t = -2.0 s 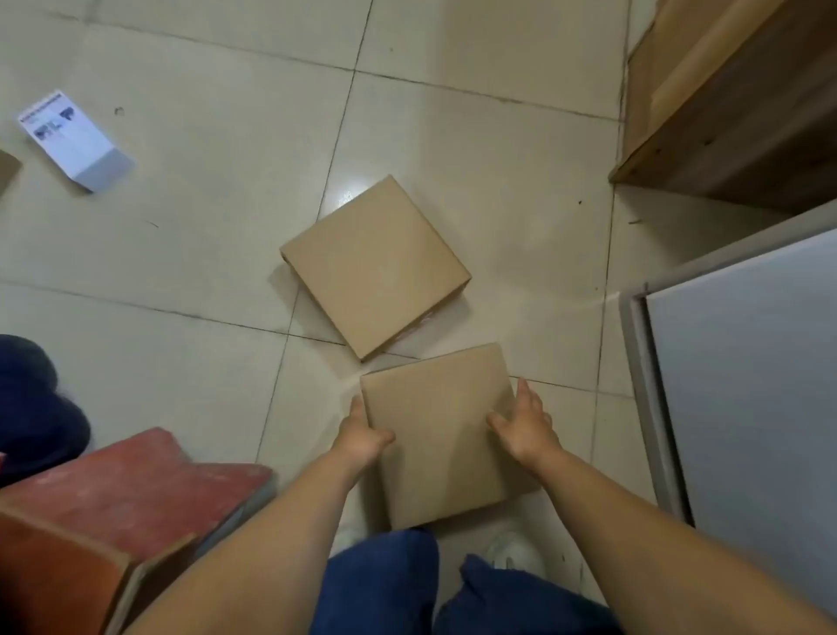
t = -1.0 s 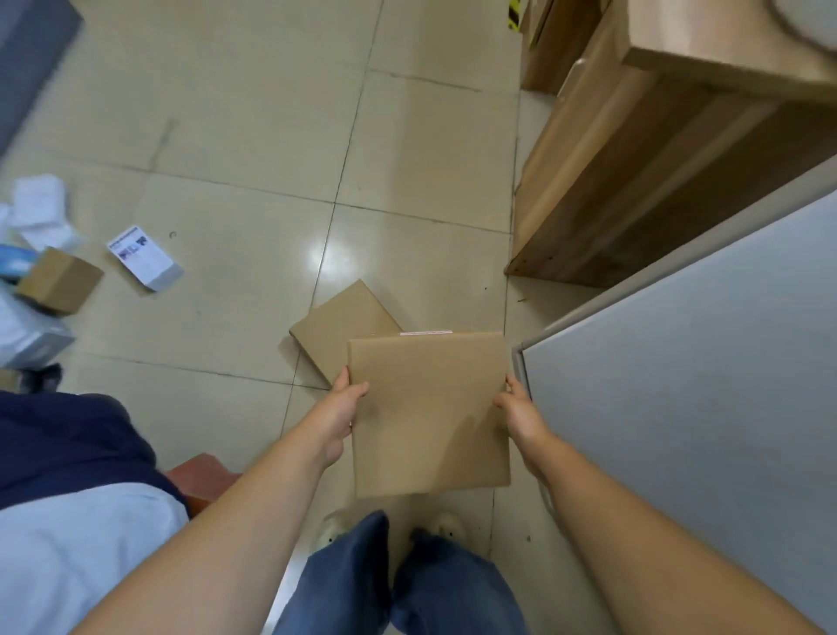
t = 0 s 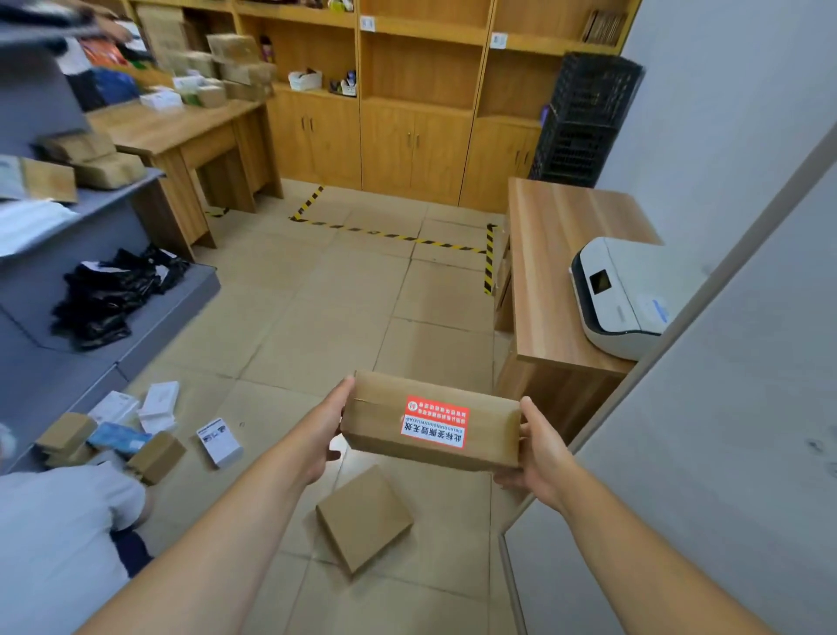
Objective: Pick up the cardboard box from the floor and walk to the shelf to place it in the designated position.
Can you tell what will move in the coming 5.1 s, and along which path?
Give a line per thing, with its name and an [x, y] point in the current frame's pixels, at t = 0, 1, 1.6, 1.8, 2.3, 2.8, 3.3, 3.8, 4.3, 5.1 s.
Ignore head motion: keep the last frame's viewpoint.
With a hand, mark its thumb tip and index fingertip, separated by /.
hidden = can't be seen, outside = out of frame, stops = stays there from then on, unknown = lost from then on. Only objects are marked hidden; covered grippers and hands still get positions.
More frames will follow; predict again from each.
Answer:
flat brown cardboard box with shipping label and red seal: [433, 422] [447, 364] [406, 307] [385, 280] [388, 238] [433, 191] [422, 163] [400, 128] [414, 106] [390, 79]
left hand: [351, 374]/[367, 390] [371, 424]/[354, 372] [342, 348]/[341, 314] [325, 309]/[326, 284] [340, 265]/[337, 242] [399, 216]/[390, 199] [391, 183]/[383, 170] [371, 145]/[368, 134] [390, 120]/[386, 111] [371, 89]/[366, 82]
right hand: [519, 401]/[495, 424] [512, 408]/[513, 379] [461, 342]/[461, 322] [432, 312]/[436, 295] [426, 261]/[432, 247] [465, 204]/[469, 194] [448, 173]/[453, 163] [422, 138]/[428, 129] [433, 116]/[437, 107] [407, 85]/[410, 81]

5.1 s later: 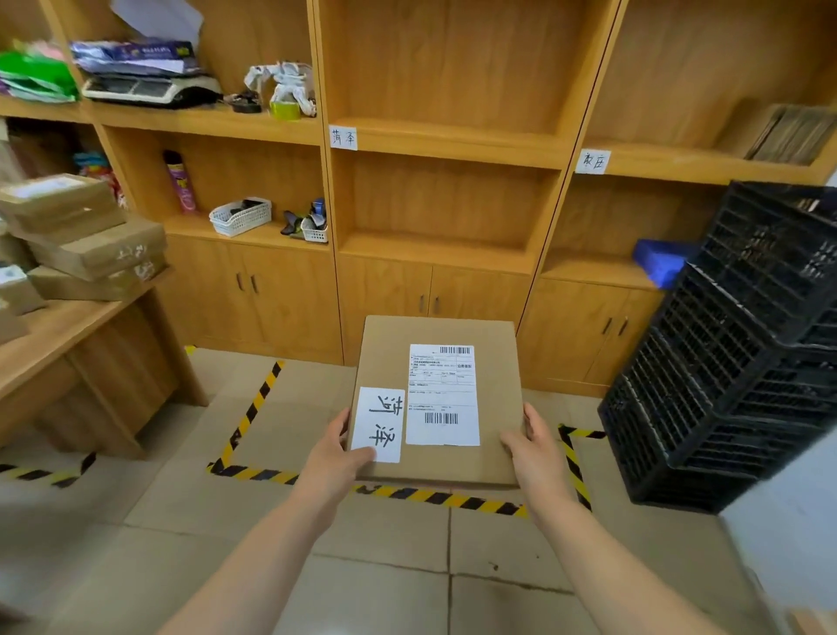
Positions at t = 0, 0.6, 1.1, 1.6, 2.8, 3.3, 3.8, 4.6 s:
flat brown cardboard box with shipping label and red seal: [438, 398] [418, 296] [418, 209] [384, 154] [361, 84] [360, 88] stops
left hand: [372, 451]/[353, 404] [374, 330]/[365, 307] [388, 245]/[381, 221] [358, 188]/[344, 166] [343, 108]/[345, 95] [350, 114]/[345, 95] [344, 120]/[346, 96] [368, 105]/[375, 100]
right hand: [507, 430]/[508, 397] [462, 321]/[470, 303] [453, 232]/[456, 212] [417, 177]/[423, 158] [381, 110]/[387, 94] [371, 102]/[380, 95] [372, 99]/[379, 95] [393, 117]/[401, 102]

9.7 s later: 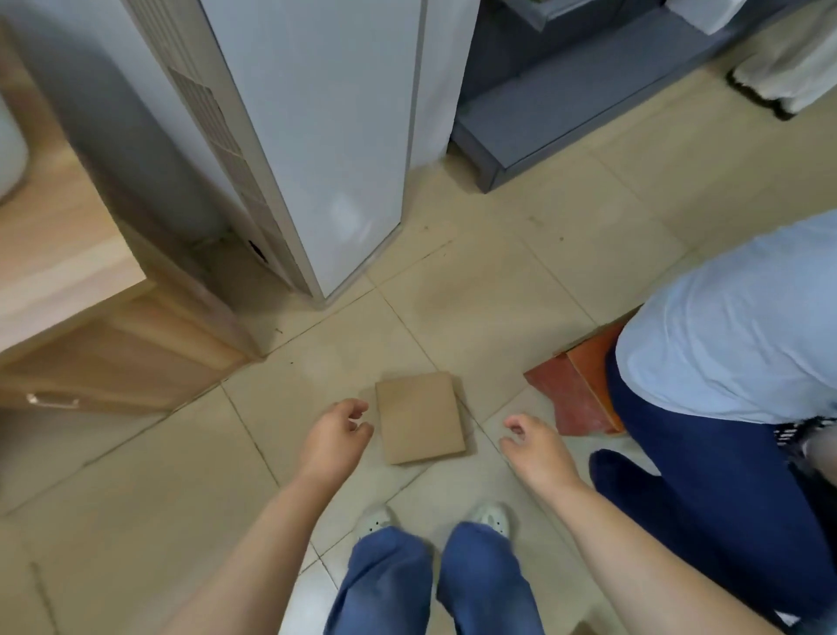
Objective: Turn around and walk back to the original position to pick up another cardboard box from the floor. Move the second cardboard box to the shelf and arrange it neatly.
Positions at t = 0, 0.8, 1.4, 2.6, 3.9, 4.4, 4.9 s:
brown cardboard box with shipping label and torn seal: [420, 418] [417, 419] [422, 398] [431, 213] [290, 19] outside outside
left hand: [365, 423]/[366, 405] [384, 428]/[371, 414] [389, 408]/[388, 390] [229, 165]/[234, 118] outside [20, 74]/outside outside
right hand: [502, 440]/[503, 425] [446, 419]/[453, 408] [457, 398]/[458, 387] [611, 128]/[575, 166] outside outside [53, 108]/outside

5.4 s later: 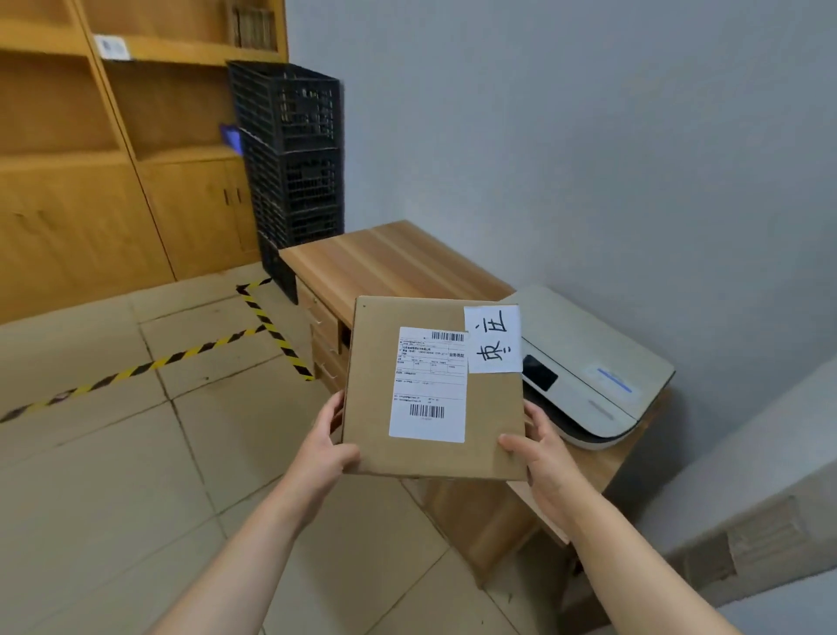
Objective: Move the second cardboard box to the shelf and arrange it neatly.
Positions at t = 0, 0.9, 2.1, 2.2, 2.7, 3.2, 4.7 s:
brown cardboard box with shipping label and torn seal: [434, 388] [311, 236] [164, 139] [161, 137] [157, 105] [143, 72] [132, 1]
left hand: [360, 458]/[348, 390] [273, 281]/[244, 251] [134, 171]/[116, 143] [131, 167]/[118, 142] [135, 129]/[124, 109] [127, 97]/[114, 78] [122, 24]/[118, 5]
right hand: [499, 441]/[506, 397] [362, 261]/[358, 236] [208, 155]/[212, 136] [203, 151]/[206, 134] [193, 121]/[187, 100] [175, 87]/[166, 67] [156, 19]/[149, 13]

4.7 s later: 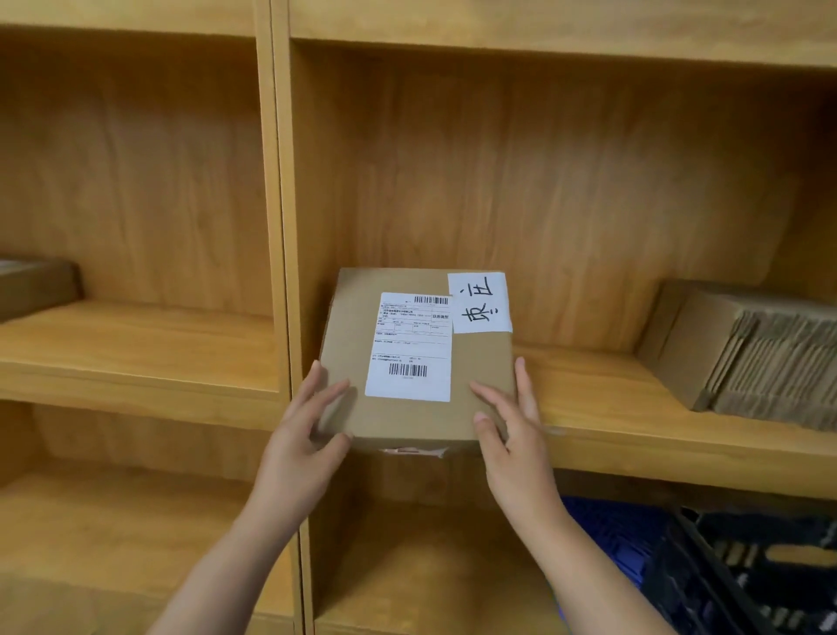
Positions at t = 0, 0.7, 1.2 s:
brown cardboard box with shipping label and torn seal: [417, 359] [405, 358] [408, 341]
left hand: [349, 433]/[357, 385] [353, 379]/[365, 345] [353, 362]/[367, 335]
right hand: [477, 411]/[463, 385] [452, 376]/[459, 350] [457, 361]/[457, 330]

